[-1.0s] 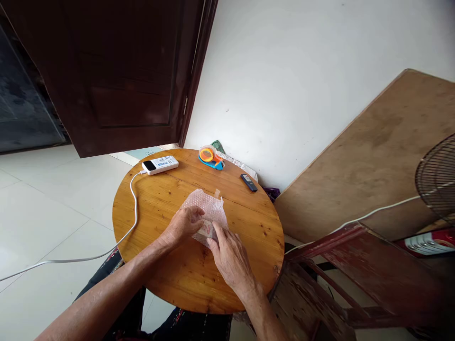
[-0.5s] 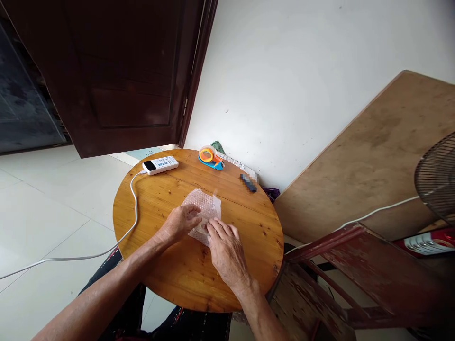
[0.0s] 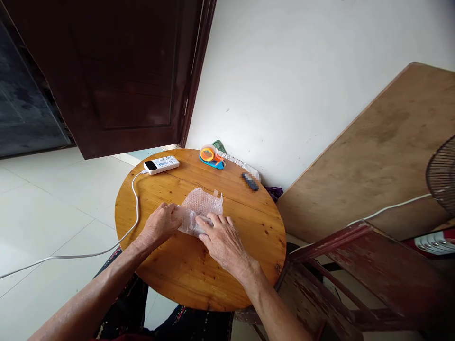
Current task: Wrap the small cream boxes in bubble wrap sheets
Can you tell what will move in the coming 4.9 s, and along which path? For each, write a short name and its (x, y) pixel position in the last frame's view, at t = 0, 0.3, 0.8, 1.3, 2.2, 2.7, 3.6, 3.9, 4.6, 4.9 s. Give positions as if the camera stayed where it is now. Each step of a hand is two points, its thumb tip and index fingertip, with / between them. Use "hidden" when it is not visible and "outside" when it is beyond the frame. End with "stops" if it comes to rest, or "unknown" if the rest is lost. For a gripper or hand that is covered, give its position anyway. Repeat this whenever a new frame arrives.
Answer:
bubble wrap sheet: (200, 210) (198, 210) (201, 209) (214, 211) (220, 214) (218, 223) (215, 218) (216, 216) (209, 214) (209, 211)
left hand: (178, 216)/(178, 217) (180, 216)/(174, 215) (192, 218)/(189, 219) (203, 228)/(206, 229) (206, 227)/(213, 227) (205, 228)/(211, 230) (206, 230)/(205, 236) (209, 231)/(207, 234) (202, 230)/(209, 213) (204, 226)/(209, 220)
right hand: (203, 234)/(197, 220) (203, 235)/(197, 222) (204, 233)/(196, 228) (205, 235)/(204, 218) (210, 240)/(209, 225) (228, 230)/(227, 223) (223, 232)/(225, 231) (217, 221)/(220, 216) (210, 235)/(211, 202) (210, 236)/(206, 203)

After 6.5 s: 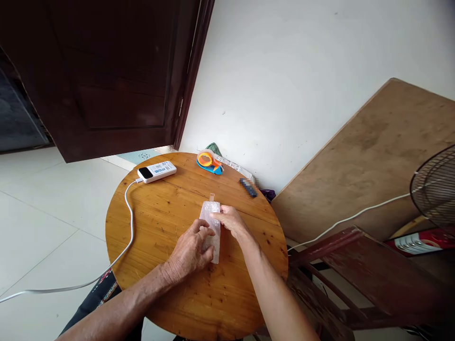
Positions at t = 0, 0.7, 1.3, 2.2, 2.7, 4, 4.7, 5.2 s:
bubble wrap sheet: (211, 228) (214, 225) (213, 245) (212, 233) (207, 232) (203, 233) stops
left hand: (208, 247)/(215, 235) (207, 246)/(215, 235) (208, 245)/(211, 227) (209, 242)/(203, 237) (209, 242)/(199, 211) (209, 237)/(197, 212) (202, 230)/(197, 209) (198, 228)/(197, 212)
right hand: (211, 213)/(211, 212) (215, 212)/(216, 208) (216, 247)/(213, 244) (211, 231)/(214, 234) (209, 220)/(206, 221) stops

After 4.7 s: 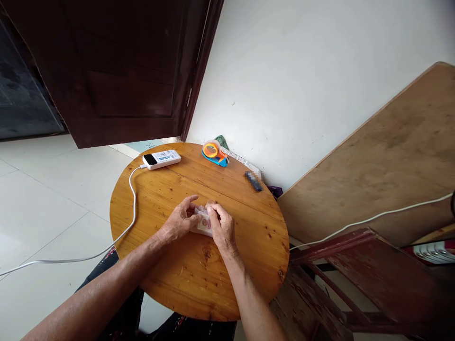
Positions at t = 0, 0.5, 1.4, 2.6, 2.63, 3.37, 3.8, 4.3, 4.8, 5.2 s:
left hand: (203, 218)/(199, 198) (199, 216)/(199, 201) (200, 224)/(204, 213) (199, 222)/(204, 219) (199, 222)/(205, 219) (198, 222)/(205, 219) (197, 220)/(201, 216) (194, 218)/(199, 215) (196, 225)/(204, 218) (197, 224)/(207, 218)
right hand: (211, 206)/(206, 214) (210, 207)/(206, 212) (212, 209)/(208, 210) (213, 223)/(206, 221) (213, 223)/(205, 221) (213, 220)/(206, 221) (223, 216)/(219, 217) (215, 221)/(213, 206) (215, 216)/(209, 216) (213, 221)/(208, 224)

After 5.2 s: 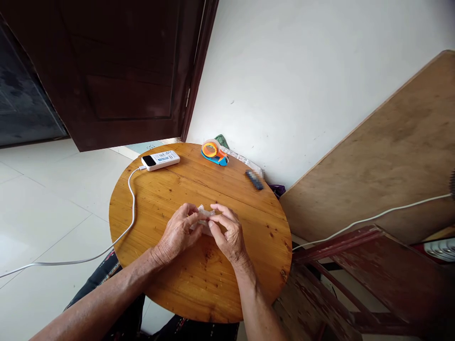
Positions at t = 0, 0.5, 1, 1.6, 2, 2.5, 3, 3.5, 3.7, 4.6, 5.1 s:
bubble wrap sheet: (205, 220) (205, 220) (206, 220) (205, 220) (204, 221) (206, 222) (210, 220) (216, 219) (215, 226) (208, 232) (210, 226)
left hand: (196, 225)/(207, 218) (196, 225)/(206, 221) (196, 225)/(205, 221) (190, 219)/(197, 216) (192, 219)/(198, 217) (201, 223)/(200, 213) (206, 235)/(204, 204) (212, 238)/(211, 208) (210, 226)/(209, 207) (198, 231)/(209, 216) (197, 225)/(202, 210)
right hand: (213, 220)/(208, 224) (213, 216)/(205, 212) (219, 214)/(213, 214) (213, 222)/(211, 206) (212, 213)/(207, 215) (219, 207)/(214, 208) (226, 200)/(221, 200) (241, 190)/(235, 188) (245, 189)/(239, 189) (209, 216)/(217, 226) (223, 214)/(225, 224)

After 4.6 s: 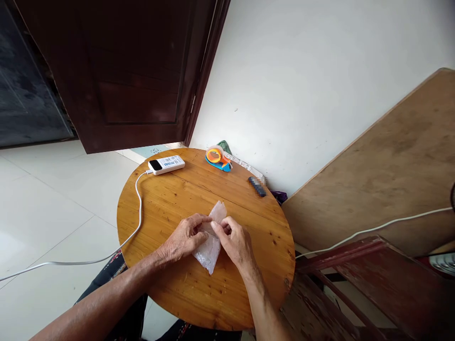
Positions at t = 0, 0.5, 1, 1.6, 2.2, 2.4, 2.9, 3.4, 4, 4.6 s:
bubble wrap sheet: (212, 238) (214, 231) (217, 228) (213, 227) (209, 227) (206, 227) stops
left hand: (202, 236)/(213, 222) (201, 231)/(206, 215) (208, 233)/(206, 216) (199, 217)/(197, 219) (195, 215)/(192, 215) (195, 215)/(191, 216) (194, 215)/(191, 216) (198, 215)/(193, 218) stops
right hand: (213, 222)/(220, 232) (227, 220)/(228, 230) (230, 219)/(228, 223) (231, 219)/(229, 221) (226, 220)/(224, 220) (217, 224)/(214, 222) (219, 222)/(214, 228) (210, 230)/(208, 230) (206, 234)/(205, 233) (207, 238)/(206, 231)

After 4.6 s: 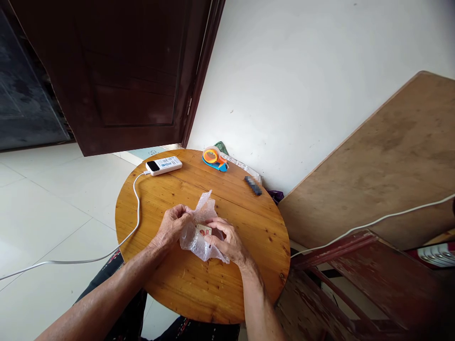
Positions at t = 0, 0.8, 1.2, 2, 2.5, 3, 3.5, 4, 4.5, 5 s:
left hand: (195, 214)/(191, 217) (196, 216)/(192, 219) (198, 217)/(193, 219) (198, 220)/(195, 222) (197, 221)/(196, 219) (192, 216)/(192, 218) (195, 220)/(198, 214) (197, 220)/(196, 214) (191, 264)/(178, 270) (199, 256)/(196, 217)
right hand: (204, 235)/(203, 229) (205, 235)/(203, 229) (207, 230)/(204, 230) (206, 234)/(204, 230) (204, 240)/(202, 228) (204, 239)/(202, 226) (210, 239)/(209, 218) (219, 233)/(214, 219) (213, 240)/(214, 222) (200, 245)/(203, 220)

